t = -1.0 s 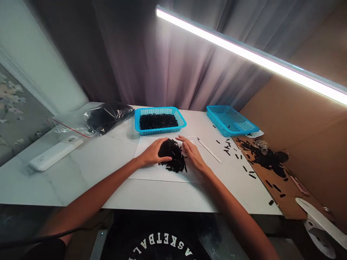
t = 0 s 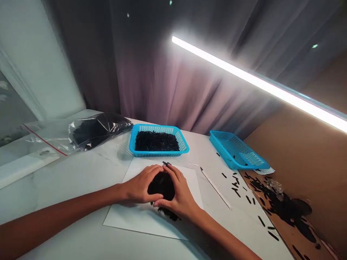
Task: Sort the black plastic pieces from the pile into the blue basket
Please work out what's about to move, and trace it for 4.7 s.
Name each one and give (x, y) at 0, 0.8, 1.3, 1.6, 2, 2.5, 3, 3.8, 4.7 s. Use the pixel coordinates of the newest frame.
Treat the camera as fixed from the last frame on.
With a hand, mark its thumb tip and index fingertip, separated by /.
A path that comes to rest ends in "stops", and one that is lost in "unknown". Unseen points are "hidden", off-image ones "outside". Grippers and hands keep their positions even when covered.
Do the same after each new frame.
pile of black plastic pieces: (163, 190) (162, 190) (163, 177) stops
handful of black plastic pieces: hidden hidden (164, 164) (166, 163) (172, 157) (172, 156) (173, 158) stops
left hand: (160, 195)/(165, 174) (146, 158)/(149, 162) (157, 169)/(158, 160) (159, 161)/(160, 160) (164, 151)/(166, 150) (165, 152)/(165, 151) stops
right hand: (151, 206)/(161, 167) (141, 194)/(141, 185) (155, 169)/(158, 165) (156, 166)/(156, 165) (163, 156)/(165, 160) (163, 150)/(163, 158) stops

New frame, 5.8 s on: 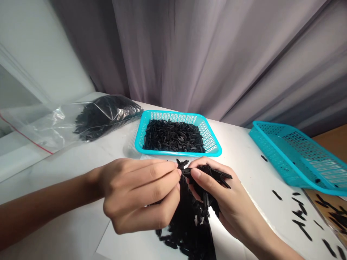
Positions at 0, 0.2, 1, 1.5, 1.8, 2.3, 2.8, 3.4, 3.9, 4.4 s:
small black plastic piece: (185, 172) (185, 171) (184, 171) (184, 170) (181, 165) (185, 168) (186, 163) (187, 165) hidden hidden
left hand: (177, 188)/(173, 199) (179, 189)/(178, 192) unknown
right hand: (189, 170)/(190, 179) (187, 171)/(190, 179) (187, 172)/(188, 177) (188, 168)/(190, 178) (189, 162)/(191, 176) (184, 166)/(184, 174) (190, 162)/(188, 171) (189, 163)/(188, 171) (190, 159)/(188, 168) (187, 162)/(184, 174)

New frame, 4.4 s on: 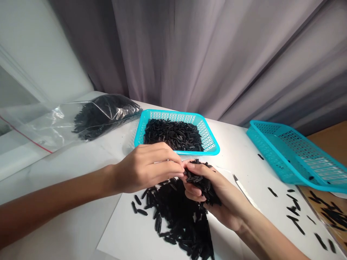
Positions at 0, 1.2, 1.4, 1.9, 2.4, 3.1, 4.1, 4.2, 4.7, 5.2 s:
left hand: (182, 171)/(183, 172) (179, 164)/(178, 151) (179, 163)/(176, 147) (186, 176)/(185, 163) (193, 184)/(190, 182) (192, 183)/(185, 178) (181, 162)/(183, 159) (181, 162)/(183, 159) (182, 156)/(185, 159) (181, 157)/(179, 170)
right hand: (186, 160)/(183, 171) (188, 161)/(186, 167) (187, 162)/(184, 167) (187, 160)/(186, 165) (186, 160)/(185, 163) (187, 161)/(187, 169) stops

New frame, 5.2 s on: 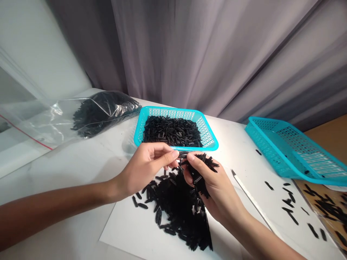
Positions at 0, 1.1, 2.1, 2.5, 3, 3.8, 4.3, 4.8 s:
handful of black plastic pieces: (202, 171) (204, 172) (205, 172) (206, 173) (201, 175) (196, 176) stops
small black plastic piece: (183, 155) (185, 155) (186, 158) (185, 161) (181, 161) hidden hidden hidden
left hand: (181, 152)/(179, 165) (183, 152)/(178, 168) (184, 156)/(182, 168) (179, 166)/(179, 170) (170, 175)/(176, 171) (169, 143)/(171, 135) (182, 169)/(182, 166) (178, 163)/(179, 166)
right hand: (185, 155)/(186, 164) (188, 153)/(189, 165) (188, 153)/(189, 167) (189, 153)/(191, 165) (187, 156)/(184, 165) (184, 153)/(180, 160) (183, 152)/(181, 171) (188, 149)/(179, 165)

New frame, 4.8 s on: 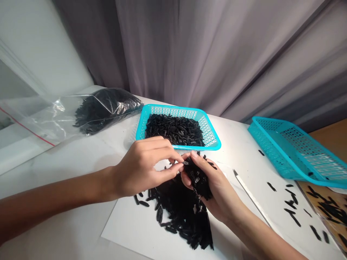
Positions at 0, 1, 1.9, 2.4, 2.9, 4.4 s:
small black plastic piece: (185, 163) (187, 155) (183, 146) hidden hidden hidden
left hand: (180, 161)/(181, 165) (181, 155)/(181, 157) (177, 141)/(174, 146) (184, 164)/(188, 162) (181, 156)/(181, 155) (184, 160)/(184, 159)
right hand: (191, 148)/(181, 163) (191, 148)/(189, 161) (191, 150)/(187, 162) (184, 155)/(182, 167) (188, 153)/(184, 163) (189, 152)/(182, 159)

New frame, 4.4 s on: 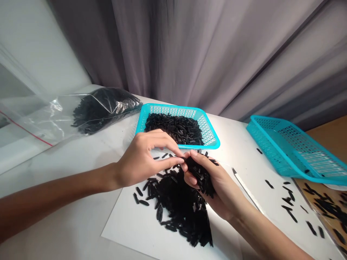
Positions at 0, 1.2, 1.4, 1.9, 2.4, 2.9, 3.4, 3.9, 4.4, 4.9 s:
handful of black plastic pieces: (201, 174) (206, 174) (205, 174) (199, 177) (200, 175) (203, 172) (206, 171) (207, 172) (206, 173) (194, 177)
left hand: (183, 159)/(184, 158) (184, 155)/(181, 155) (185, 157)/(181, 157) (186, 162)/(188, 155) (183, 159)/(184, 158) (181, 156)/(183, 155) (183, 156)/(181, 154) (184, 157)/(183, 158) (185, 160)/(185, 159) (175, 150)/(189, 140)
right hand: (188, 151)/(182, 158) (195, 150)/(189, 158) (194, 150)/(189, 159) (185, 153)/(182, 169) (184, 152)/(181, 163) (186, 152)/(185, 166) (186, 156)/(187, 166) (191, 153)/(188, 171) (192, 152)/(187, 169) (176, 162)/(177, 179)

